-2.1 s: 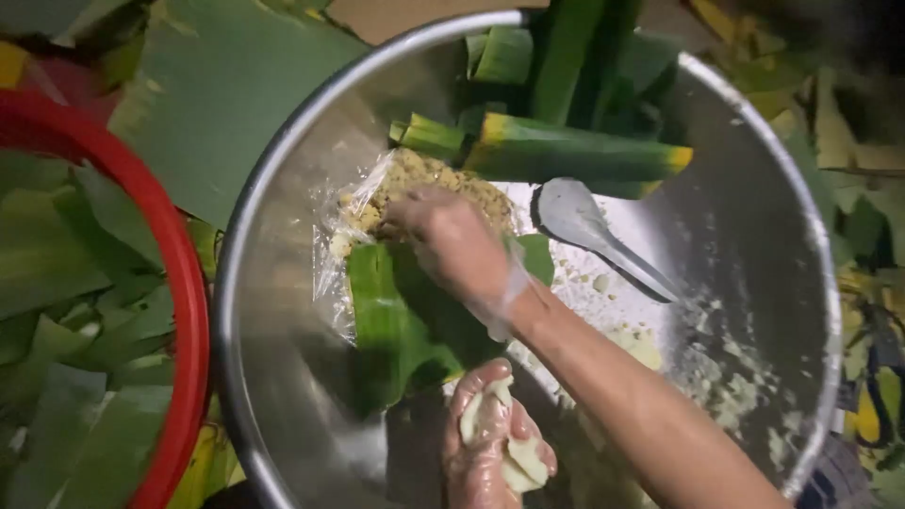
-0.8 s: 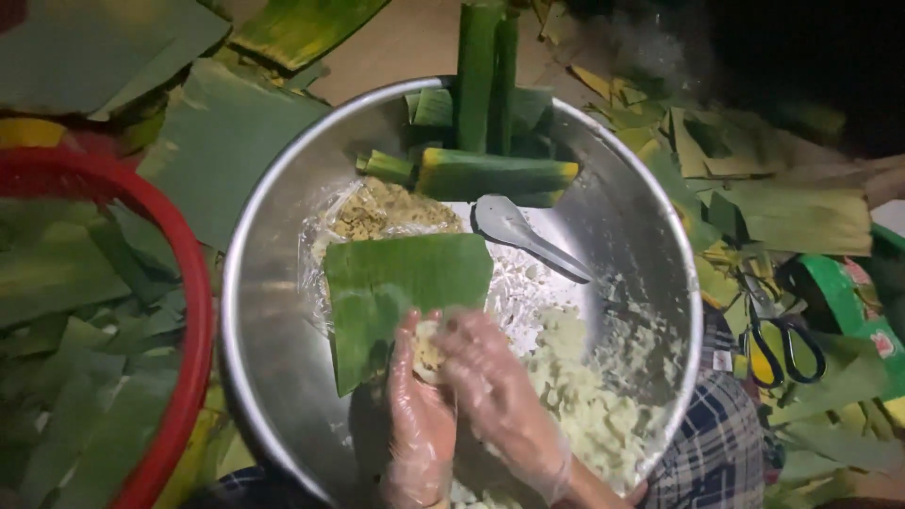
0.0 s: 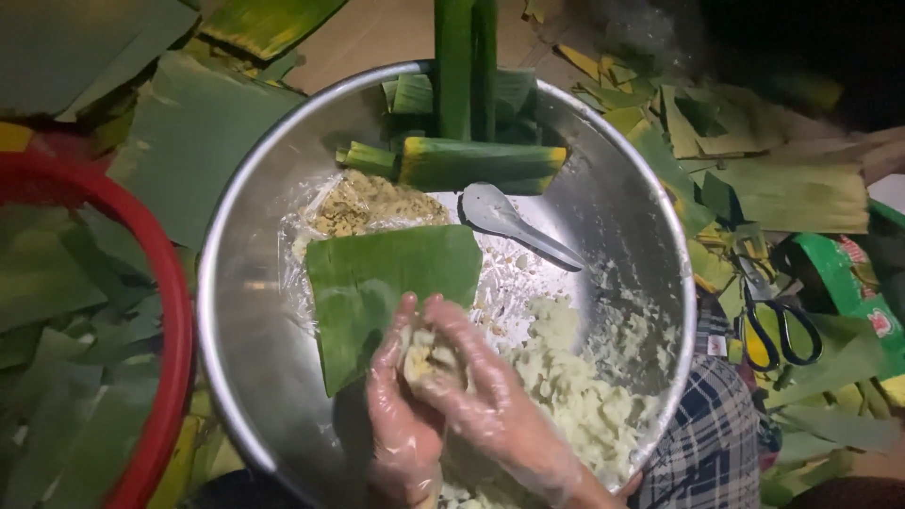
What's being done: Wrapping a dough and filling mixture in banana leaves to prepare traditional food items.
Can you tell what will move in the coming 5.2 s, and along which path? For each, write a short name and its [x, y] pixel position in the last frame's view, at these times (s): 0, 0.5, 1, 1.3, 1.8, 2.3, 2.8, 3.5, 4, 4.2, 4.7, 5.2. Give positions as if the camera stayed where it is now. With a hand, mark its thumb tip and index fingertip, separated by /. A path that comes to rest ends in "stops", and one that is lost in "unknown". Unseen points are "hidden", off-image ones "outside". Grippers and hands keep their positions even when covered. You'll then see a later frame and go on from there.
large banana leaf piece: [385, 287] [385, 287] [385, 287] [385, 287] [385, 287] [385, 287] [385, 287] [389, 295] [399, 307] [391, 316] [408, 296] [408, 314]
lump of pale dough: [428, 362] [426, 373] [449, 382] [439, 365] [436, 364] [444, 370] [438, 397] [505, 468] [514, 437] [463, 351] [397, 334] [402, 334]
left hand: [395, 342]/[412, 300] [415, 357]/[414, 330] [408, 352]/[441, 299] [435, 357]/[434, 303] [439, 361]/[440, 329] [419, 388]/[428, 320] [422, 368]/[423, 313] [331, 310]/[297, 287] [301, 380]/[368, 334] [355, 370]/[362, 359] [373, 344]/[390, 325] [379, 309]/[420, 328]
right hand: [421, 393]/[424, 303] [447, 379]/[443, 325] [463, 379]/[443, 352] [455, 393]/[449, 316] [461, 385]/[453, 368] [441, 398]/[448, 323] [439, 414]/[405, 365] [560, 486]/[468, 492] [509, 444]/[475, 415] [457, 337]/[432, 310] [394, 328]/[384, 290] [414, 364]/[402, 307]

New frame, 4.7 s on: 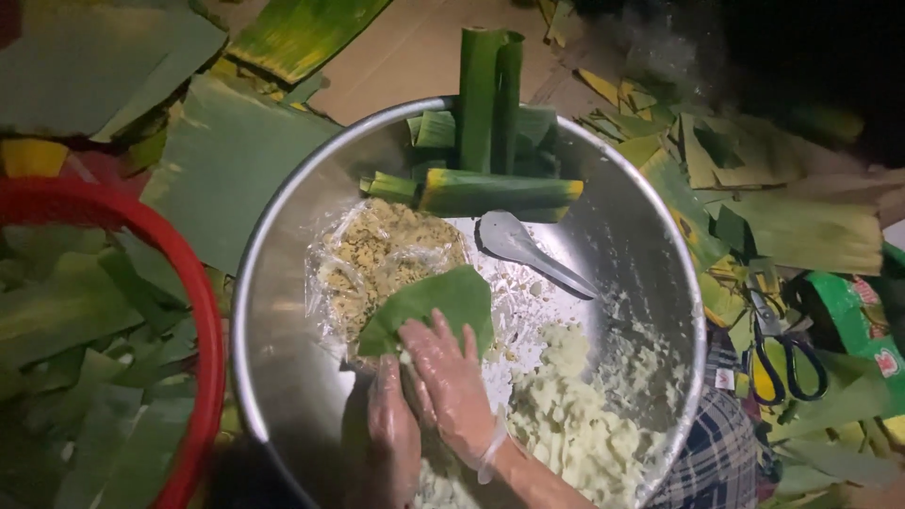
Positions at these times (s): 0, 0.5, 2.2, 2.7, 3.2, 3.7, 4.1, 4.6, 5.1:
large banana leaf piece: [421, 328] [422, 349] [420, 348] [448, 351] [373, 351] [430, 362] [452, 363] [453, 357] [430, 359]
lump of pale dough: [410, 372] [416, 378] hidden hidden [370, 389] [417, 377] [451, 368] [433, 379] [416, 374]
small rounded banana leaf piece: hidden hidden hidden hidden [529, 306] hidden hidden hidden [485, 351]
left hand: [386, 379]/[402, 358] [396, 357]/[434, 373] [382, 358]/[401, 334] [439, 370]/[413, 334] [362, 381]/[394, 363] [416, 359]/[423, 343] [404, 358]/[421, 333] [396, 355]/[425, 336] [392, 363]/[421, 345]
right hand: [408, 371]/[401, 331] [426, 405]/[417, 347] [439, 412]/[415, 402] [487, 365]/[498, 302] [534, 349]/[533, 306] [463, 377]/[437, 365] [464, 376]/[459, 344] [486, 358]/[484, 327] [440, 453]/[414, 402]

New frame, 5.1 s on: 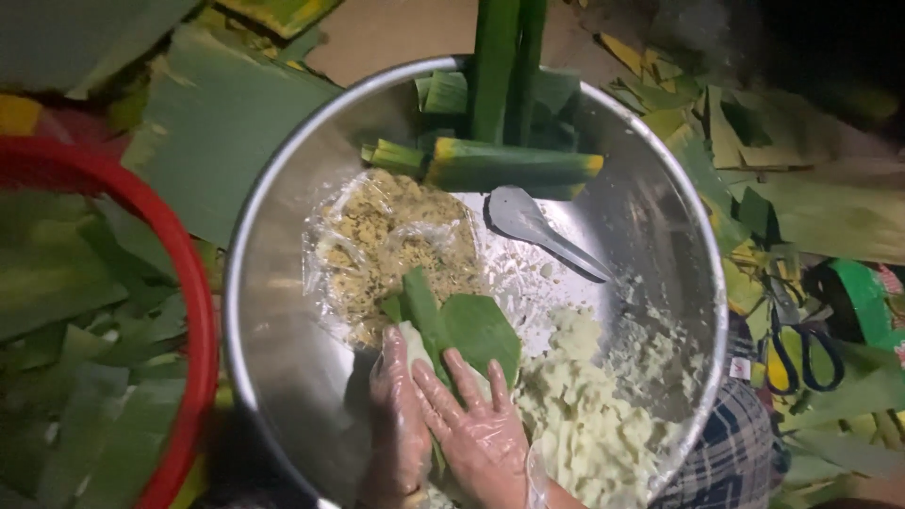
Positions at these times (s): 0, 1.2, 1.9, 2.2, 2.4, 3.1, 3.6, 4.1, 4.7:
large banana leaf piece: [430, 339] [432, 312] [440, 329] [423, 314] [441, 305] [414, 341] [431, 412] [419, 423] [382, 481]
lump of pale dough: [414, 353] hidden [426, 377] [413, 353] [438, 340] [434, 381] hidden hidden hidden
left hand: [390, 341]/[421, 323] [380, 341]/[420, 316] [413, 335]/[410, 326] [388, 338]/[411, 313] [421, 340]/[424, 296] [409, 362]/[437, 330] [409, 396]/[435, 364] [421, 433]/[437, 415] [339, 426]/[384, 444]
right hand: [436, 434]/[411, 382] [404, 371]/[388, 324] [450, 393]/[449, 362] [429, 401]/[428, 348] [449, 384]/[470, 316] [459, 416]/[458, 369] [465, 494]/[465, 396] [450, 481]/[443, 420] outside

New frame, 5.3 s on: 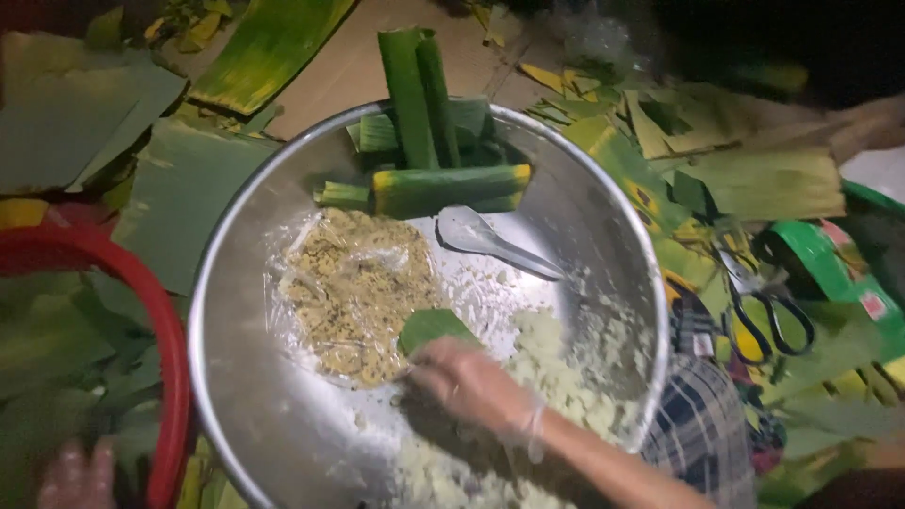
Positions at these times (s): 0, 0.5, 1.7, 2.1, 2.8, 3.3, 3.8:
small rounded banana leaf piece: [436, 334] [436, 334] [436, 334] [464, 344] [497, 286] stops
small curled banana leaf strip: [344, 197] [340, 191] [368, 284] [387, 309] [417, 332] [425, 340] [452, 364]
right hand: [416, 373]/[407, 364] [391, 216]/[377, 205] [459, 317]/[448, 307] [465, 321]/[457, 315] [424, 335]/[418, 299] [427, 335]/[444, 328] [443, 331]/[439, 315]

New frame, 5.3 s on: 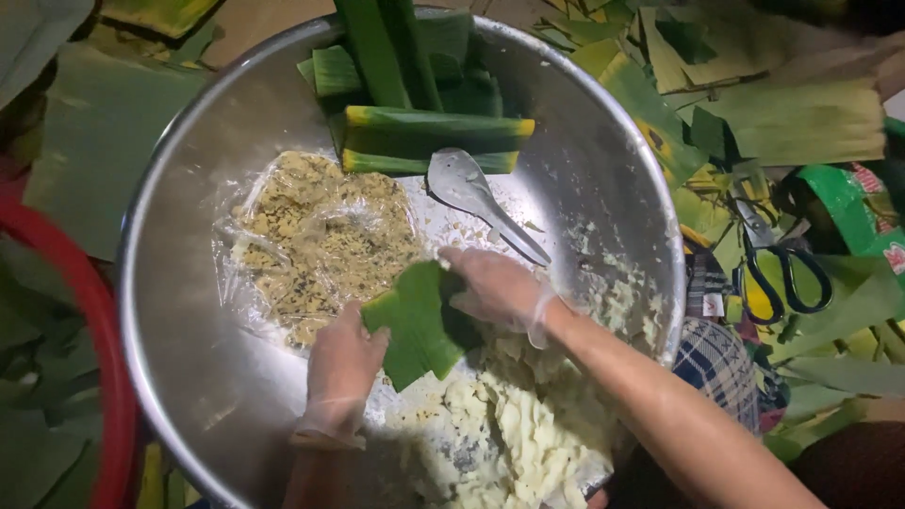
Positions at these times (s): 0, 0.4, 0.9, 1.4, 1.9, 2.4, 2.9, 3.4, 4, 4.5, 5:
small curled banana leaf strip: [406, 342] [403, 339] [412, 340] [406, 318] [407, 316] [393, 335] stops
lump of pale dough: hidden hidden hidden hidden hidden hidden hidden [415, 364] [371, 346] [387, 345] [382, 345]
left hand: [380, 335]/[368, 321] [385, 338]/[365, 318] [395, 330]/[389, 330] [435, 362]/[432, 342] [434, 364]/[433, 326] [438, 365]/[438, 342] [478, 365]/[489, 333] [401, 325]/[430, 301] [344, 310]/[365, 294] [384, 345]/[376, 278] [362, 327]/[388, 276]
right hand: [459, 298]/[438, 258] [481, 464]/[495, 409] [511, 454]/[510, 429] [497, 439]/[509, 434] [528, 475]/[512, 464] [543, 475]/[522, 440] [399, 476]/[405, 496] [425, 348]/[419, 345] [460, 402]/[469, 405] [508, 453]/[509, 457] [401, 355]/[387, 352]

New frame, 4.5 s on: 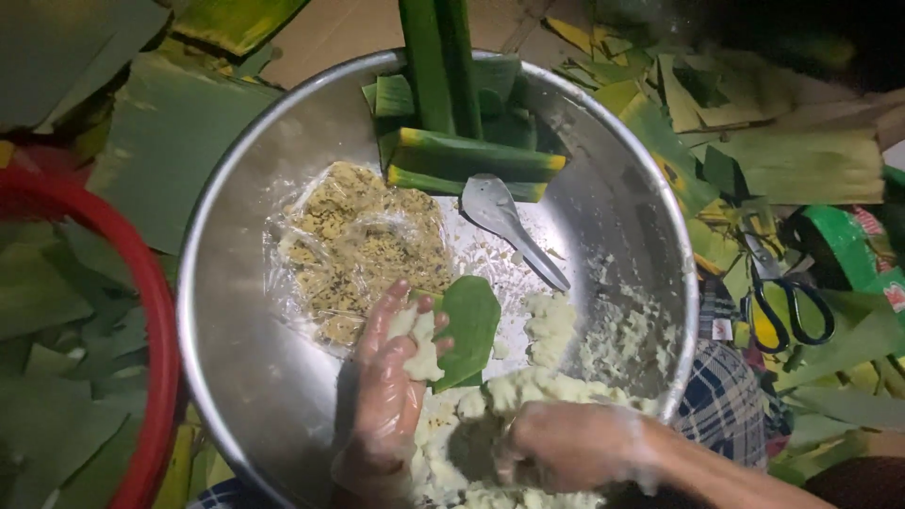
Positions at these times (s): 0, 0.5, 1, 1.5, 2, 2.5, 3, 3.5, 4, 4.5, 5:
lump of pale dough: [416, 344] [418, 341] [402, 341] [254, 351] [296, 311] [323, 298] [352, 304] [371, 299] [354, 323] [365, 323] [363, 328]
left hand: [415, 342]/[409, 280] [402, 321]/[428, 277] [384, 317]/[417, 277] [282, 332]/[296, 368] [277, 296]/[264, 276] [333, 305]/[325, 281] [325, 298]/[354, 258] [363, 307]/[378, 263] [324, 307]/[356, 271] [352, 304]/[367, 285] [365, 309]/[373, 275]
right hand: [523, 459]/[524, 464] [433, 351]/[421, 348] [393, 327]/[401, 315] [351, 236]/[324, 234] [346, 244]/[338, 244] [354, 194]/[347, 176] [365, 311]/[342, 259] [352, 322]/[354, 254] [356, 340]/[343, 263] [378, 356]/[378, 344] [373, 341]/[350, 316]

